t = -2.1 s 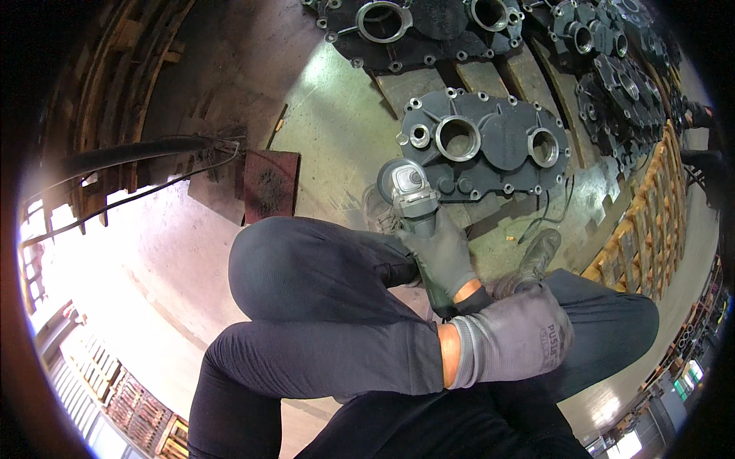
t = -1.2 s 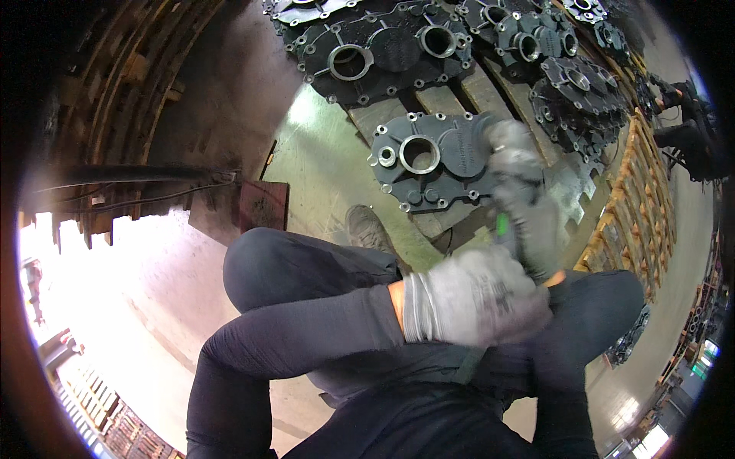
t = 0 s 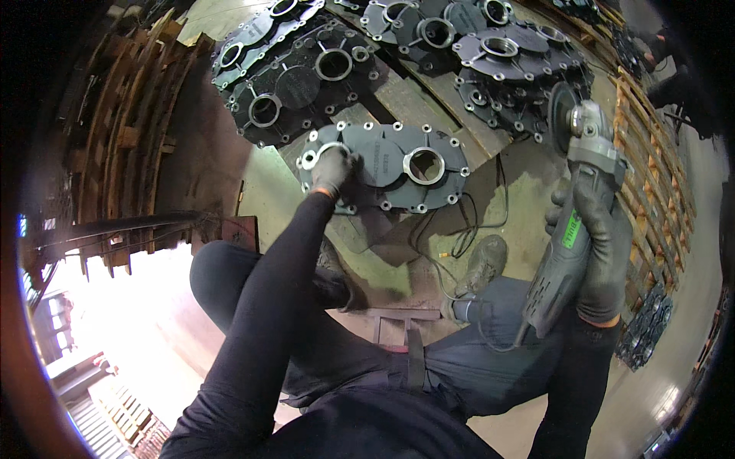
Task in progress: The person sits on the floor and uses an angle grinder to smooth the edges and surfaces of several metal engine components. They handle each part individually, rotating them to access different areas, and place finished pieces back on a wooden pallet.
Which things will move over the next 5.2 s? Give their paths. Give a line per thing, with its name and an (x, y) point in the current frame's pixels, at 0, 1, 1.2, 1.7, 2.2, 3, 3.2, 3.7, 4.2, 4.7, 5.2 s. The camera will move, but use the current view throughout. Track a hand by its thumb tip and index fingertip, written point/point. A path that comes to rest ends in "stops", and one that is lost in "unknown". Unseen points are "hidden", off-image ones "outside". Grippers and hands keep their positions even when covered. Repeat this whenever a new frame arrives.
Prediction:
corded angle grinder: (583, 201) (539, 190) (520, 191) (540, 195) (546, 192) (498, 227) (484, 221) (486, 216) (485, 216) (476, 237) (470, 232)
gray metal gearbox cover: (382, 168) (385, 182) (374, 193) (370, 192) (378, 167) stops
left hand: (356, 158)/(347, 157) (414, 231)/(414, 226) (384, 249)/(385, 244) (388, 146)/(372, 147) (409, 154)/(416, 148) (417, 237)/(414, 234) (422, 291)/(417, 288) (419, 298)/(414, 294) (422, 298)/(417, 291) (426, 302)/(425, 298) (431, 306)/(429, 301)
right hand: (583, 191)/(573, 189) (525, 177)/(526, 170) (509, 178)/(511, 170) (528, 186)/(531, 180) (536, 189)/(538, 186) (477, 224)/(493, 218) (465, 218)/(485, 215) (467, 217)/(487, 209) (464, 216)/(488, 206) (458, 243)/(475, 229) (452, 241)/(471, 225)

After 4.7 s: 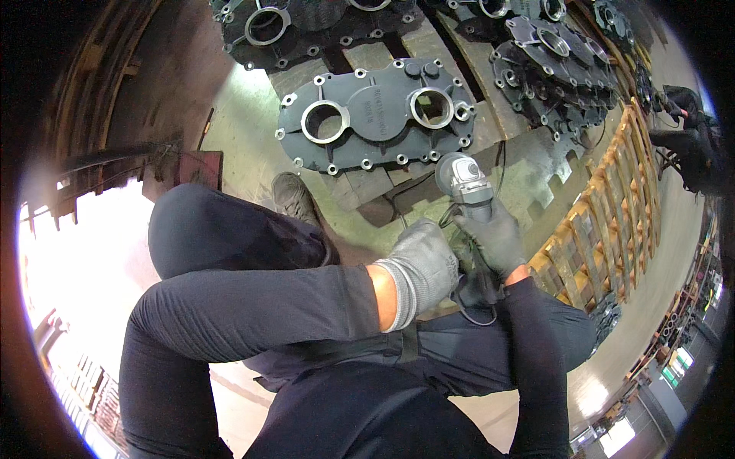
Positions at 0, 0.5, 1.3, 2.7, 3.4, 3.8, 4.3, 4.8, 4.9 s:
corded angle grinder: (477, 215) (471, 208) (478, 217) (453, 217) (443, 208) (424, 212) (413, 214) (414, 210) (413, 216)
left hand: (426, 280)/(424, 275) (430, 285)/(426, 278) (429, 285)/(425, 277) (429, 297)/(426, 291) (434, 284)/(431, 282) (434, 300)/(430, 294) (432, 300)/(429, 290) (429, 288)/(425, 282) (428, 281)/(425, 277)
right hand: (459, 218)/(473, 205) (452, 214)/(470, 200) (458, 221)/(474, 205) (433, 227)/(450, 203) (424, 221)/(440, 199) (408, 228)/(424, 196) (396, 228)/(412, 192) stops

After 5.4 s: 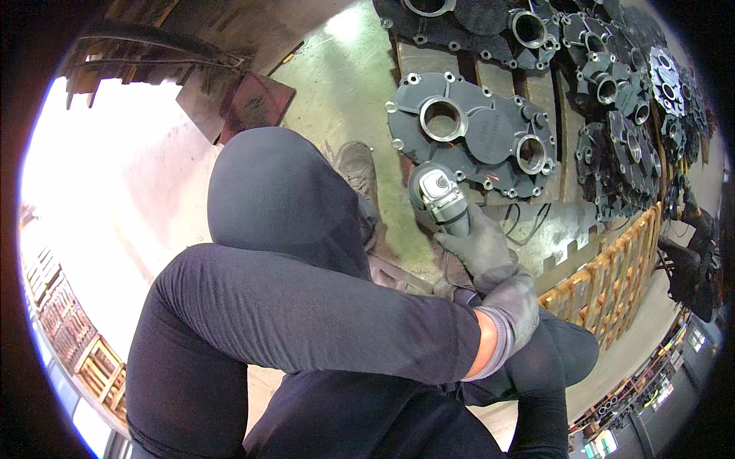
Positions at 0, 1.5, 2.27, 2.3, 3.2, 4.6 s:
corded angle grinder: (456, 226) (429, 206) (435, 205) (435, 204) (548, 207) (553, 213)
left hand: (489, 307)/(487, 306) (533, 357)/(536, 353) (524, 361)/(528, 355) (524, 360)/(529, 353) (520, 339)/(519, 329) (512, 331)/(506, 327)
right hand: (439, 239)/(458, 202) (413, 217)/(434, 188) (418, 219)/(439, 186) (418, 218)/(438, 185) (535, 201)/(544, 199) (544, 217)/(566, 199)

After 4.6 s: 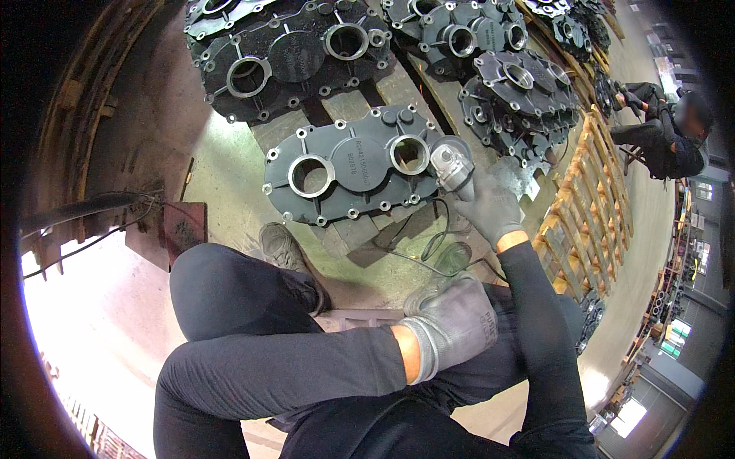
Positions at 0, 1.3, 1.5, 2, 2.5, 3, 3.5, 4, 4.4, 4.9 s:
corded angle grinder: (467, 193) (492, 181) (492, 192) (488, 194) (481, 196) (492, 180) (469, 180) (444, 160) (441, 186) (476, 189)
left hand: (460, 331)/(453, 330) (464, 320)/(459, 318) (464, 320)/(458, 318) (457, 322)/(451, 317) (459, 319)/(454, 312) (460, 317)/(454, 313) (467, 318)/(462, 314) (481, 318)/(481, 310) (483, 315)/(483, 307) (465, 321)/(465, 315)
right hand: (460, 202)/(474, 172) (471, 160)/(475, 170) (482, 168)/(477, 180) (476, 205)/(492, 180) (474, 212)/(480, 169) (480, 190)/(491, 164) (452, 164)/(456, 167) (424, 168)/(438, 151) (440, 206)/(449, 173) (466, 205)/(473, 168)

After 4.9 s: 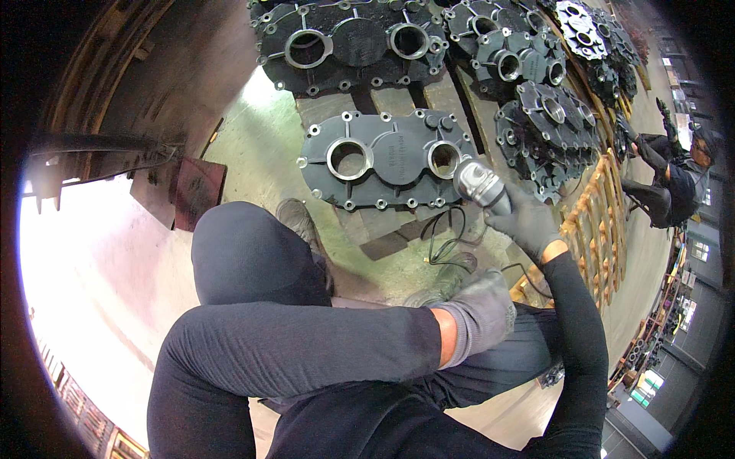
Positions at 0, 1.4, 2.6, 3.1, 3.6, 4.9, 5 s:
corded angle grinder: (501, 205) (490, 225) (490, 213) (408, 181) (390, 169) (384, 155) (376, 158)
left hand: (476, 322)/(476, 317) (478, 321)/(476, 318) (494, 325)/(490, 321) (514, 341)/(517, 327) (533, 331)/(530, 326) (538, 351)/(542, 336) (551, 341)/(551, 327)
right hand: (489, 217)/(501, 185) (470, 229)/(493, 207) (476, 214)/(485, 198) (396, 164)/(397, 169) (381, 152)/(378, 158) (369, 172)/(391, 143) (364, 177)/(385, 144)

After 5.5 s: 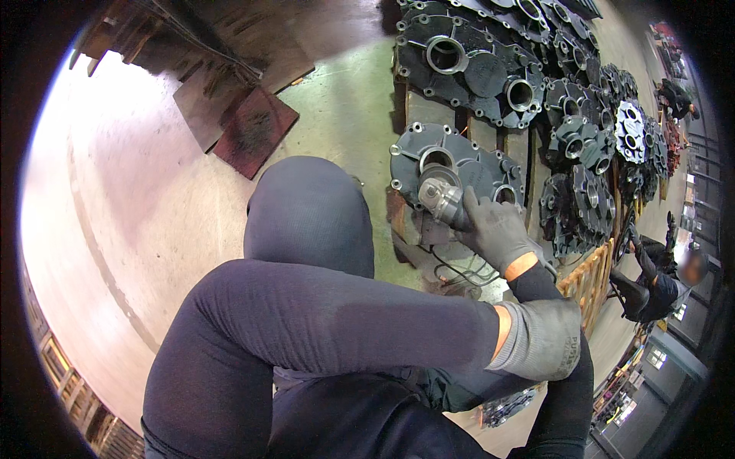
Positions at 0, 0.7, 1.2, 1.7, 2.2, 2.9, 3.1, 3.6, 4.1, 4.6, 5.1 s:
corded angle grinder: (461, 218) (467, 250) (441, 243) (444, 241) (424, 245) (462, 226) (482, 225) (487, 230) (545, 257) (587, 286) (603, 318)
left hand: (548, 369)/(549, 359) (538, 370)/(538, 359) (525, 364)/(523, 356) (527, 360)/(531, 355) (531, 363)/(536, 357) (532, 371)/(540, 365) (532, 373)/(539, 368) (542, 356)/(540, 349) (502, 336)/(498, 330) (471, 269)/(468, 266) (473, 210)/(490, 197)
right hand: (463, 228)/(471, 188) (456, 245)/(466, 234) (440, 237)/(441, 233) (439, 237)/(440, 233) (418, 240)/(424, 231) (458, 241)/(473, 197) (473, 239)/(491, 197) (482, 224)/(491, 213) (546, 247)/(548, 242) (611, 278)/(594, 266) (628, 315)/(618, 299)

